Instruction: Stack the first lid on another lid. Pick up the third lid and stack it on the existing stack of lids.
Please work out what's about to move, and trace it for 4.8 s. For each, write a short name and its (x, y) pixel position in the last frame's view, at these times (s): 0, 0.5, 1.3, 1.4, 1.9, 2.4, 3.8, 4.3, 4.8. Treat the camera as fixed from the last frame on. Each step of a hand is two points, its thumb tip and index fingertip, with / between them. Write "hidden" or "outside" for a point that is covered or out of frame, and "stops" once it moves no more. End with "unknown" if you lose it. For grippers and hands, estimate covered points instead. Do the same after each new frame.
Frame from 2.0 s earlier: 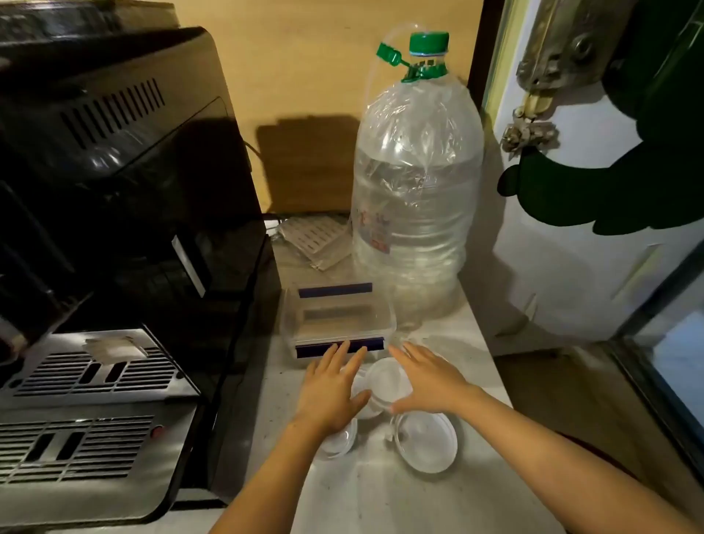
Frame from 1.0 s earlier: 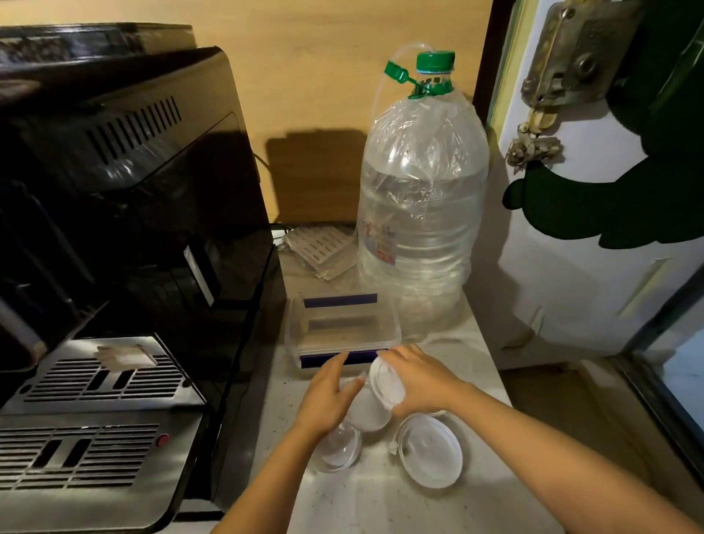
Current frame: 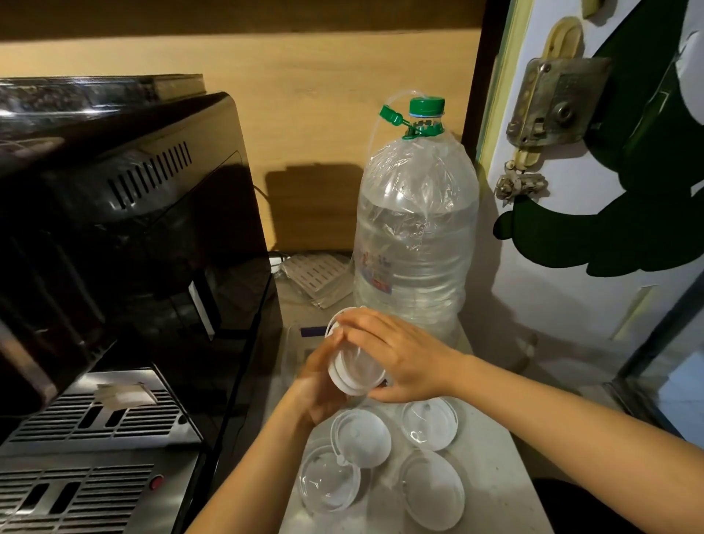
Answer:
white plastic cup lid: (354, 356) (315, 365) (304, 384) (303, 383) (307, 372) (320, 359) hidden hidden hidden
white plastic cup lid: (361, 438) (361, 438) (349, 443) (348, 442) (360, 414) (379, 344) (332, 361) stops
left hand: (352, 337)/(385, 329) (299, 335)/(328, 333) (283, 358)/(319, 355) (283, 357)/(318, 354) (288, 345)/(320, 346) (306, 333)/(327, 332) (310, 347)/(346, 331) (315, 344)/(353, 330) (318, 357)/(352, 333)
right hand: (357, 386)/(337, 324) (373, 409)/(346, 341) (368, 476)/(331, 405) (366, 477)/(331, 405) (368, 446)/(344, 380) (389, 335)/(356, 337) (352, 320)/(346, 347) (353, 318)/(338, 315) (360, 319)/(339, 328)

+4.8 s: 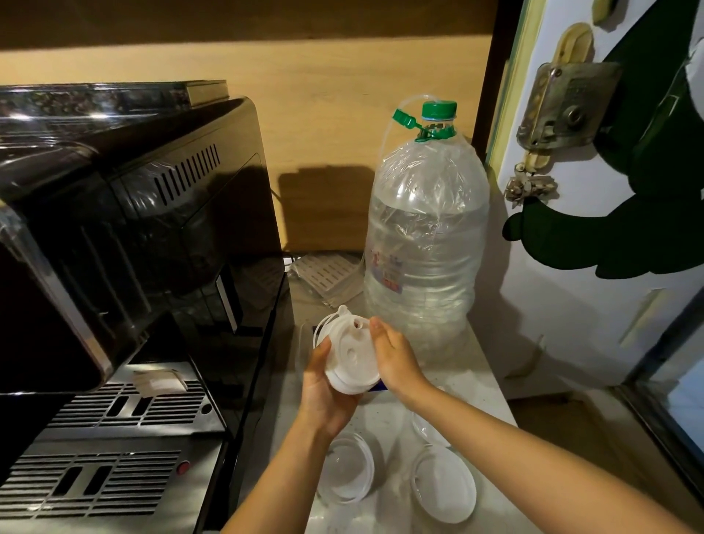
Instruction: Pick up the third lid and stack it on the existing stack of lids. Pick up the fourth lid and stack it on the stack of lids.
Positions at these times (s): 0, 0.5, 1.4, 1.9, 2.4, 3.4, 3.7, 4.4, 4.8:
white plastic cup lid: (351, 353) (347, 361) (304, 422) (296, 431) (295, 409) hidden hidden hidden hidden
white plastic cup lid: (344, 467) (344, 467) (334, 477) (323, 477) (335, 431) (326, 377) (321, 383) (328, 379) (333, 380)
left hand: (340, 348)/(368, 327) (341, 361)/(368, 342) (289, 401)/(307, 390) (279, 410)/(300, 404) (278, 388)/(296, 384) (290, 360)/(328, 344) (290, 357)/(330, 343) (312, 351)/(345, 345) (315, 356)/(349, 350)
right hand: (375, 315)/(354, 324) (367, 325)/(349, 329) (329, 487)/(336, 418) (318, 501)/(335, 430) (323, 457)/(343, 391) (352, 318)/(328, 308) (331, 332)/(318, 336) (351, 325)/(339, 323) (362, 328)/(339, 331)

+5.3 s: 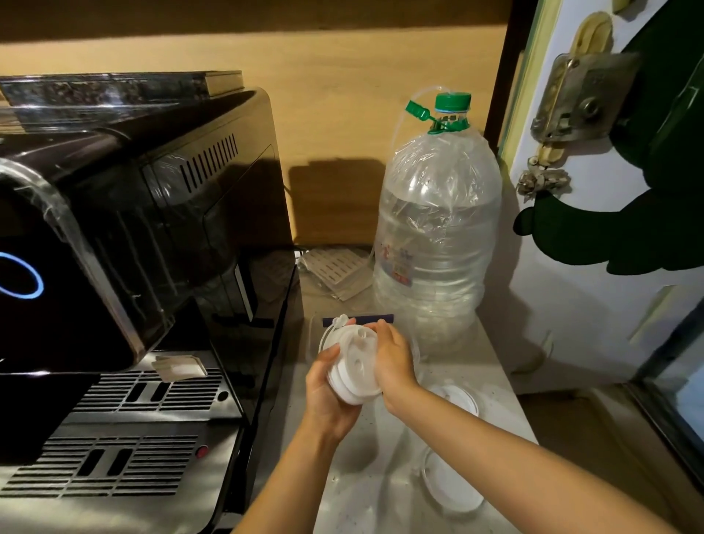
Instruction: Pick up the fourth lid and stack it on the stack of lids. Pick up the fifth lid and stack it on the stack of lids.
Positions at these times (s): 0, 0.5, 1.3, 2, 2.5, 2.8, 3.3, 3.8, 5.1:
white plastic cup lid: (356, 362) (355, 374) (357, 380) (361, 363) (374, 343) (375, 351) hidden hidden hidden
white plastic cup lid: (453, 404) (453, 404) (437, 405) (447, 355) (437, 297) (419, 297) (389, 315) (393, 322) (395, 376)
left hand: (349, 355)/(368, 326) (355, 371)/(363, 341) (357, 379)/(362, 347) (362, 358)/(364, 330) (367, 322)/(375, 313) (367, 315)/(378, 307) (354, 312)/(380, 306) (365, 314)/(388, 295) (373, 359)/(384, 335)
right hand: (381, 318)/(359, 330) (373, 336)/(364, 342) (407, 407)/(451, 376) (422, 361)/(453, 329) (431, 292)/(415, 263) (433, 287)/(397, 257) (394, 285)/(378, 276) (394, 293)/(380, 291) (395, 334)/(391, 321)

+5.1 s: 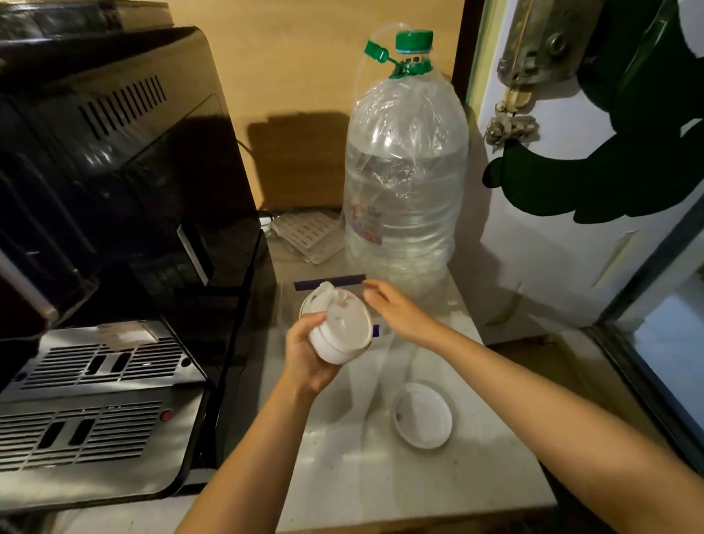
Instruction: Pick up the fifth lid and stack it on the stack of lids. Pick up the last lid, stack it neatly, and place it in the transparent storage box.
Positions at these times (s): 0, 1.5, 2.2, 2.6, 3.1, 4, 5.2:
white plastic cup lid: (342, 324) (344, 354) hidden hidden hidden hidden hidden
white plastic cup lid: (421, 415) (406, 326) (363, 324) (358, 318) (351, 315) (349, 318) (334, 273)
left hand: (332, 313)/(347, 291) (335, 335)/(340, 327) (334, 322)/(363, 303) (338, 316)/(365, 295) (339, 309)/(362, 285) (337, 312)/(360, 285) (326, 270)/(320, 271)
right hand: (360, 290)/(358, 279) (416, 298)/(377, 295) (369, 288)/(350, 295) (361, 285)/(351, 287) (353, 281)/(342, 276) (349, 287)/(338, 299) (347, 270)/(344, 270)

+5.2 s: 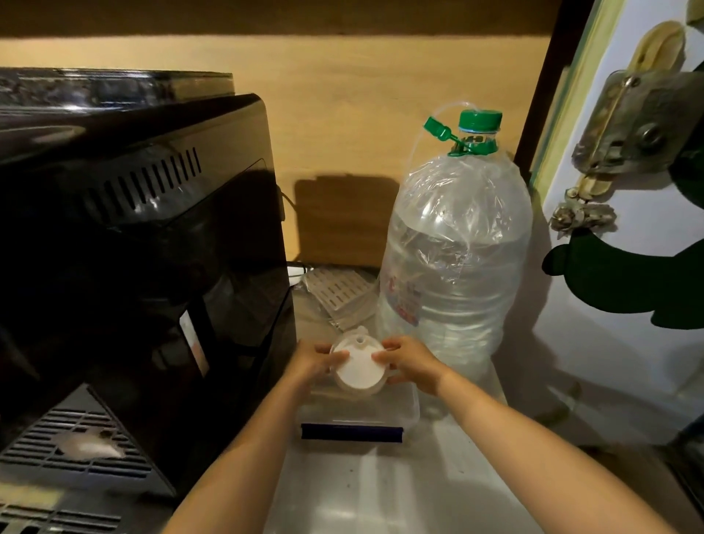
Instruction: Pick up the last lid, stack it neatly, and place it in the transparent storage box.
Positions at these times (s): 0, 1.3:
white plastic cup lid: (359, 362) (356, 399)
left hand: (350, 353)/(344, 350) (344, 379)/(336, 374)
right hand: (374, 357)/(371, 354) (370, 387)/(371, 378)

